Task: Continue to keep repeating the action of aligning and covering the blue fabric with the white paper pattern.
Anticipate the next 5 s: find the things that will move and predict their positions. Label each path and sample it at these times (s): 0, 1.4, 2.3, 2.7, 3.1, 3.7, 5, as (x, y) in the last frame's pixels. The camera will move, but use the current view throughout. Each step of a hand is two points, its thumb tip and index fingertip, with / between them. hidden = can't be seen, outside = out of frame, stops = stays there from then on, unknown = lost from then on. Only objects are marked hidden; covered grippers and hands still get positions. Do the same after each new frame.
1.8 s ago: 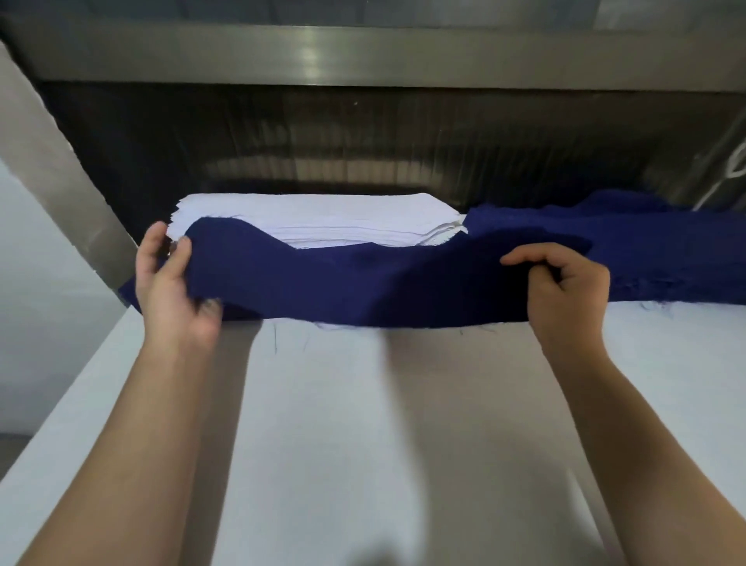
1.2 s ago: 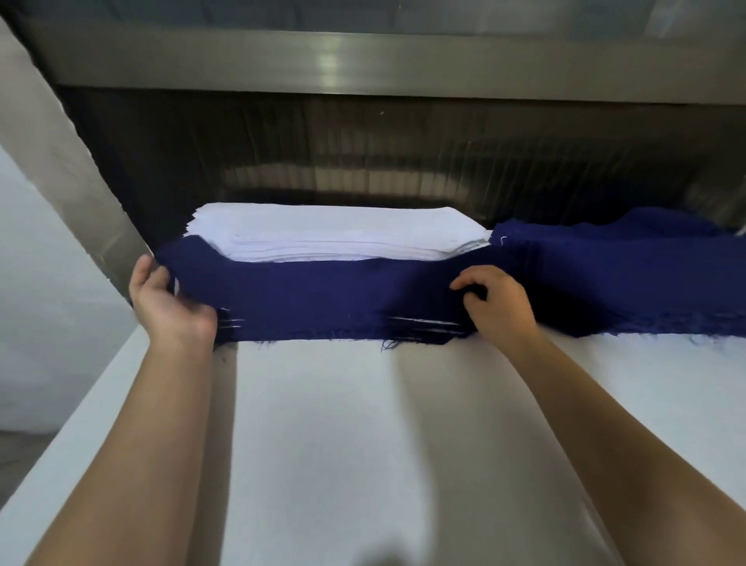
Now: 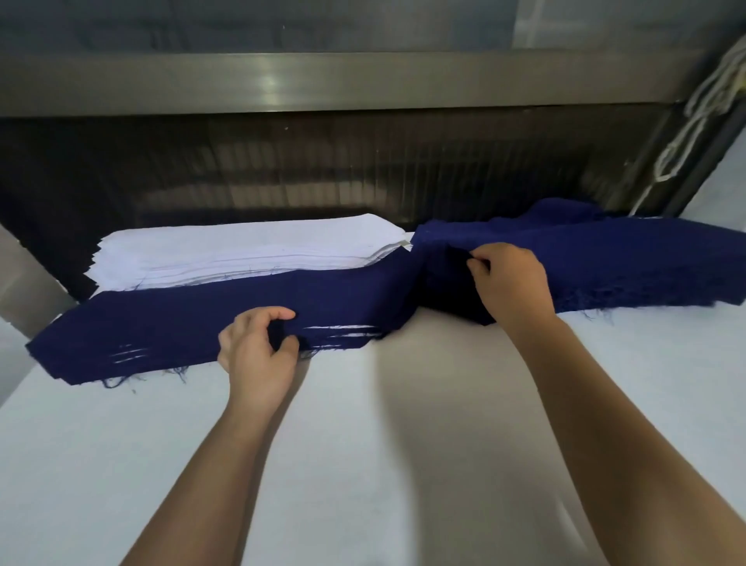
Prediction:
blue fabric collar piece: (589, 249) (461, 304) (364, 376) (343, 388) (346, 404) stops
white paper collar pattern: (256, 240) (256, 240) (256, 240) (256, 240) (256, 240) (256, 240) (280, 292)
left hand: (285, 336)/(291, 310) (286, 332)/(285, 342) (209, 350)/(225, 341) (220, 354)/(214, 364) (220, 303)/(221, 306) (215, 246)/(202, 241) (183, 304)/(202, 295)
right hand: (474, 250)/(470, 255) (397, 363)/(384, 349) (405, 353)/(393, 352) (395, 361)/(379, 362) (378, 353)/(366, 358) (340, 242)/(353, 215) (382, 257)/(377, 256)

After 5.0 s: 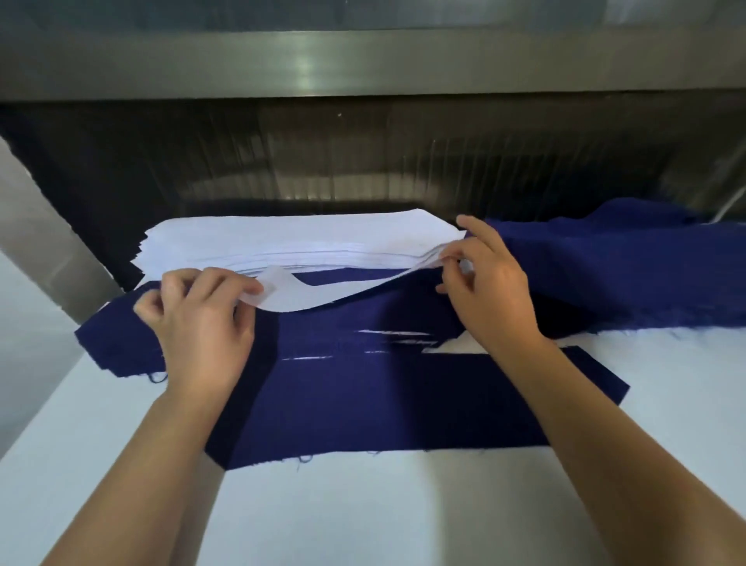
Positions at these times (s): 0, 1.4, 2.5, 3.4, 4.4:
white paper collar pattern: (332, 291) (396, 378) (395, 395) stops
left hand: (232, 299)/(251, 291) (212, 402)/(243, 369) (217, 381)/(234, 392) (208, 396)/(230, 364) (209, 403)/(244, 385)
right hand: (445, 258)/(438, 256) (557, 373)/(549, 368) (557, 369)/(544, 366) (571, 374)/(551, 366) (577, 377)/(552, 372)

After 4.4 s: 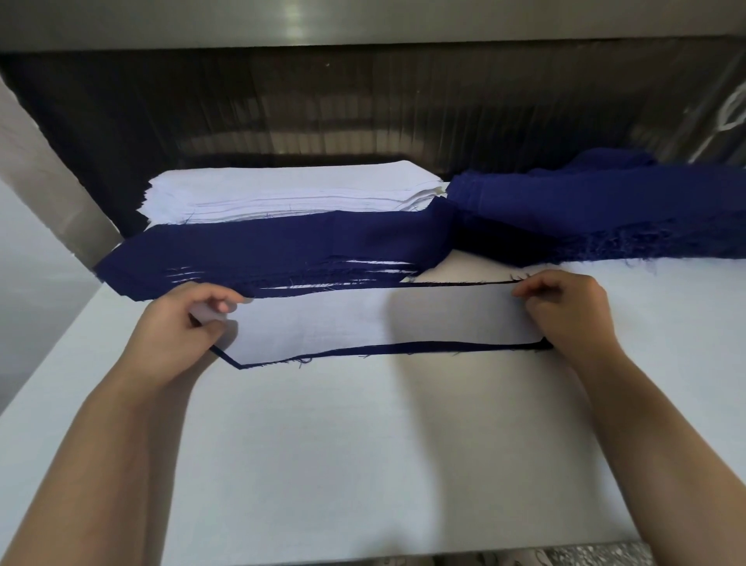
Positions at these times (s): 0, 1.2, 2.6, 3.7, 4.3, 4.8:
white paper collar pattern: (379, 317) (378, 318) (366, 338) stops
white paper collar pattern: (297, 182) (297, 182) (297, 182) (312, 177) (315, 180) (318, 181)
left hand: (217, 320)/(246, 301) (203, 325)/(242, 299) (263, 180)/(240, 184) (230, 193)/(234, 187) (244, 196)/(240, 200) (240, 190)/(247, 189)
right hand: (537, 296)/(513, 289) (547, 314)/(511, 286) (374, 200)/(379, 178) (394, 182)/(392, 179) (395, 183)/(396, 181) (407, 180)/(398, 176)

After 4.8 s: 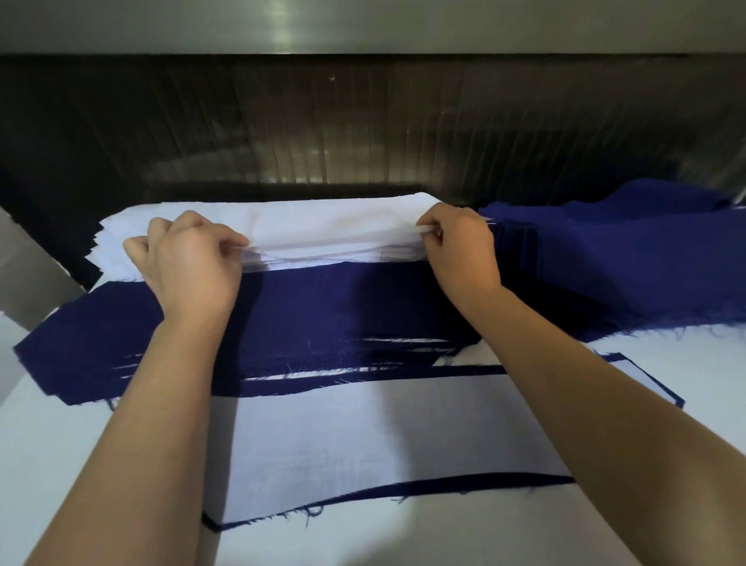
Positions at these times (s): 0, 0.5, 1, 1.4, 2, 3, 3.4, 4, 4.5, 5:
white paper collar pattern: (321, 225) (322, 229) (323, 228) (336, 244) (387, 366) (414, 416) (419, 417) (422, 427) (418, 430) (419, 434)
left hand: (219, 236)/(228, 233) (257, 247)/(239, 244) (214, 235)/(217, 225) (217, 260)/(223, 246) (237, 420)/(268, 398) (208, 420)/(228, 437) (188, 399)/(221, 398) (191, 432)/(233, 417) (197, 425)/(227, 404) (187, 437)/(226, 421)
right hand: (433, 223)/(420, 217) (418, 226)/(409, 220) (417, 222)/(410, 216) (455, 256)/(446, 237) (545, 380)/(533, 368) (588, 367)/(582, 363) (637, 382)/(613, 384) (660, 394)/(604, 387) (627, 385)/(599, 380) (620, 382)/(601, 380)

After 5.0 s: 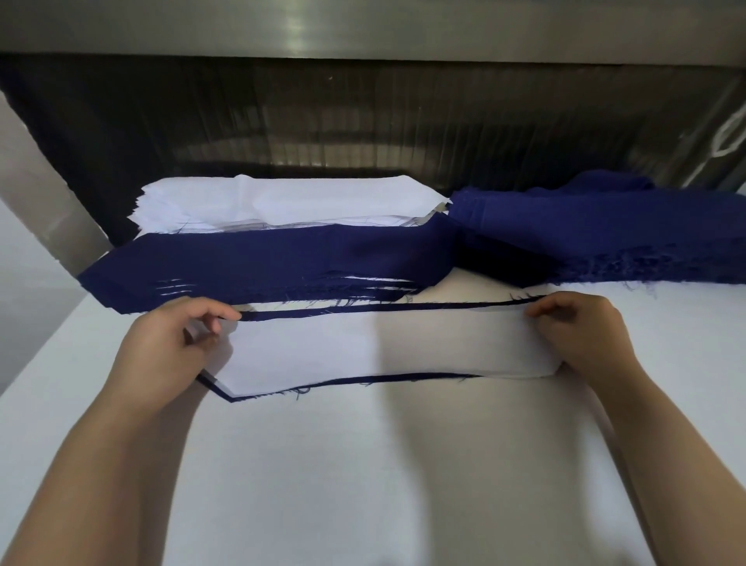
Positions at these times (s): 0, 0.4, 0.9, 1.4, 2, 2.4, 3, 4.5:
left hand: (209, 337)/(240, 319) (206, 340)/(242, 319) (210, 342)/(253, 320) (210, 336)/(238, 321) (207, 337)/(236, 315) (239, 332)/(255, 321) (291, 301)/(296, 298) (405, 271)/(411, 222)
right hand: (542, 314)/(526, 311) (544, 317)/(526, 310) (556, 322)/(530, 310) (570, 315)/(537, 297) (554, 310)/(527, 298) (530, 316)/(510, 309) (519, 245)/(516, 218) (499, 222)/(498, 223)

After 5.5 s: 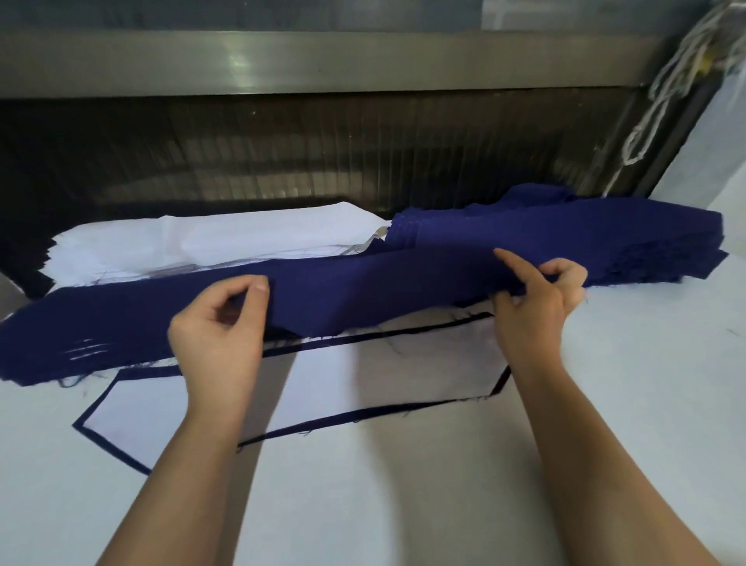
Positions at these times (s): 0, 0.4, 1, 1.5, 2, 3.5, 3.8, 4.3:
blue fabric collar piece: (425, 278) (359, 296) (313, 365) (311, 366) (308, 382) (315, 386) stops
left hand: (256, 277)/(265, 272) (180, 322)/(187, 306) (112, 364)/(129, 346) (116, 369)/(126, 343) (91, 390)/(114, 354) (130, 407)/(146, 383) (121, 396)/(142, 376) (146, 391)/(112, 368)
right hand: (512, 294)/(500, 247) (464, 296)/(454, 277) (495, 330)/(465, 311) (482, 328)/(468, 300) (497, 336)/(469, 327) (493, 345)/(468, 332) (502, 347)/(469, 330) (480, 341)/(482, 315)

